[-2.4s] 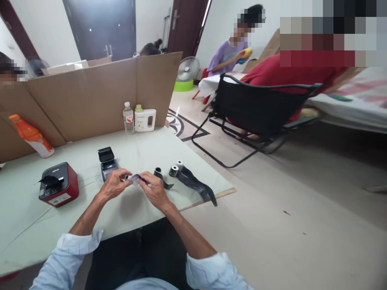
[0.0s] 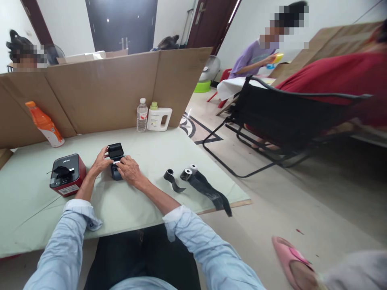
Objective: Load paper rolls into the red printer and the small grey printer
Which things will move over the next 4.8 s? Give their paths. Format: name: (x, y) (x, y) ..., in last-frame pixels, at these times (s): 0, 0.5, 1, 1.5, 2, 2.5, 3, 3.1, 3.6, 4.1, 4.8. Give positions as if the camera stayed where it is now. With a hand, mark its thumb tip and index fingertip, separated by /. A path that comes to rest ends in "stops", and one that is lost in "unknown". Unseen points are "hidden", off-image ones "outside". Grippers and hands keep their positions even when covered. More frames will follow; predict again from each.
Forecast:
small grey printer: (117, 166) (117, 166) (117, 166) (118, 167) (119, 168) (130, 156) (145, 154) (144, 153) (148, 156) stops
left hand: (113, 161)/(111, 146) (112, 165)/(115, 163) (112, 159)/(111, 145) (119, 180)/(115, 161) (119, 180)/(114, 161) (128, 168)/(123, 146) (144, 164)/(139, 145) (144, 163)/(139, 145) (142, 162)/(144, 150) (70, 173)/(59, 156) (71, 194)/(62, 181)
right hand: (118, 168)/(116, 167) (118, 168)/(116, 168) (119, 168)/(117, 170) (119, 171)/(119, 160) (119, 175)/(124, 158) (127, 165)/(134, 151) (144, 157)/(151, 148) (143, 157)/(151, 147) (136, 161)/(135, 152) (129, 175)/(127, 178) (89, 195)/(89, 176)

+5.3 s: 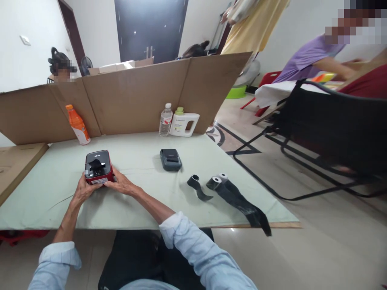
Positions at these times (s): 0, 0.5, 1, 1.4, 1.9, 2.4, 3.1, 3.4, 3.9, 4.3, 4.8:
red printer with black lid: (99, 168) (130, 165) (131, 166) (132, 167) (132, 166) (130, 166) (131, 165) (131, 165) (131, 164) (131, 163) (133, 161)
left hand: (104, 182)/(95, 171) (134, 182)/(123, 165) (125, 181)/(117, 160) (126, 180)/(121, 161) (126, 179)/(122, 163) (126, 178)/(123, 165) (125, 178)/(123, 168) (125, 178)/(124, 169) (124, 178)/(124, 169) (121, 171)/(123, 162) (121, 162)/(126, 153)
right hand: (105, 183)/(105, 166) (135, 180)/(136, 163) (138, 181)/(141, 165) (140, 180)/(141, 164) (140, 175)/(141, 159) (129, 162)/(125, 160) (138, 176)/(129, 170) (138, 176)/(130, 171) (139, 176)/(131, 171) (140, 175)/(132, 171) (135, 153)/(133, 157)

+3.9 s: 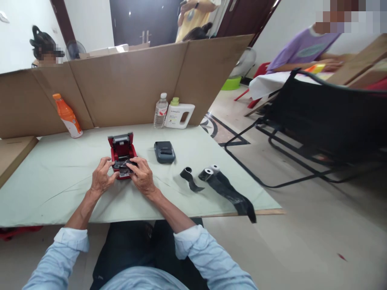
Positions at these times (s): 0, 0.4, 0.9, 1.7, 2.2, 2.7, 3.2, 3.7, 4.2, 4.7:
paper roll with long black tail: (123, 157) (123, 157) (121, 149) (121, 147) (122, 145) (118, 151) (127, 156) (190, 154) (235, 156) (231, 161)
left hand: (117, 172)/(116, 164) (113, 165)/(115, 157) (114, 156)/(119, 146) (121, 152)/(122, 151) (118, 149)/(120, 146) (115, 151)/(120, 147) (121, 160)/(130, 154) (179, 157)/(190, 156) (223, 153)/(233, 154) (210, 161)/(216, 150)
right hand: (132, 170)/(123, 165) (132, 169)/(124, 165) (128, 147)/(125, 151) (123, 133)/(130, 140) (130, 137)/(133, 143) (137, 154)/(136, 155) (150, 185)/(146, 185) (222, 192)/(216, 193) (265, 190)/(261, 197) (221, 171)/(225, 159)

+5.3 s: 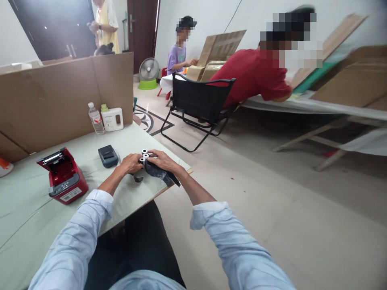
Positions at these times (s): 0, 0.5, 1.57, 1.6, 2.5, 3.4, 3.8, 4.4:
paper roll with long black tail: (145, 153) (138, 156) (140, 160) stops
paper roll with long black tail: (141, 160) (134, 165) (135, 167) (135, 167) (128, 160) (65, 177) (61, 183) (61, 185)
white paper roll with black tail: (146, 158) (140, 161) (140, 166) stops
left hand: (142, 166)/(143, 162) (133, 169)/(136, 168) (122, 168)/(129, 163) (123, 167)/(129, 161) (128, 162)/(133, 156) (61, 182)/(66, 174) (57, 186)/(62, 178) (59, 188)/(63, 182)
right hand: (147, 159)/(145, 153) (142, 164)/(138, 158) (146, 175)/(145, 170) (146, 176)/(145, 172) (150, 173)/(146, 173) (95, 181)/(91, 182) (83, 188)/(72, 191) (76, 187)/(66, 191)

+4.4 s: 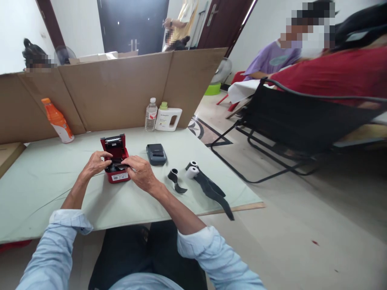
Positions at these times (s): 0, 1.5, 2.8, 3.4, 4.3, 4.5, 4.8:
left hand: (109, 161)/(113, 158) (115, 162)/(117, 163) (111, 161)/(102, 139) (109, 175)/(108, 161) stops
right hand: (127, 166)/(119, 167) (120, 164)/(113, 164) (122, 177)/(115, 174) (122, 176)/(116, 175) (127, 173)/(122, 159) stops

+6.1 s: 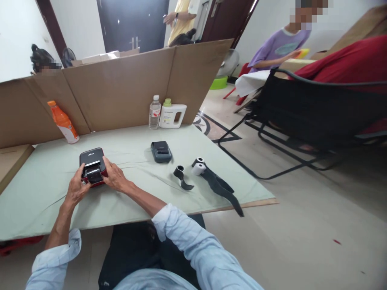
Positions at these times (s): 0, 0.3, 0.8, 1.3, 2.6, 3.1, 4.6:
left hand: (92, 180)/(85, 163) (92, 181)/(87, 166) (94, 182)/(86, 167) (89, 180)/(86, 166) (89, 171)/(88, 162) (91, 178)/(89, 163) unknown
right hand: (101, 177)/(103, 156) (106, 182)/(105, 161) (104, 184)/(99, 169) (118, 186)/(113, 173) (120, 189)/(115, 180) (120, 189)/(115, 180) (156, 168)/(157, 158)

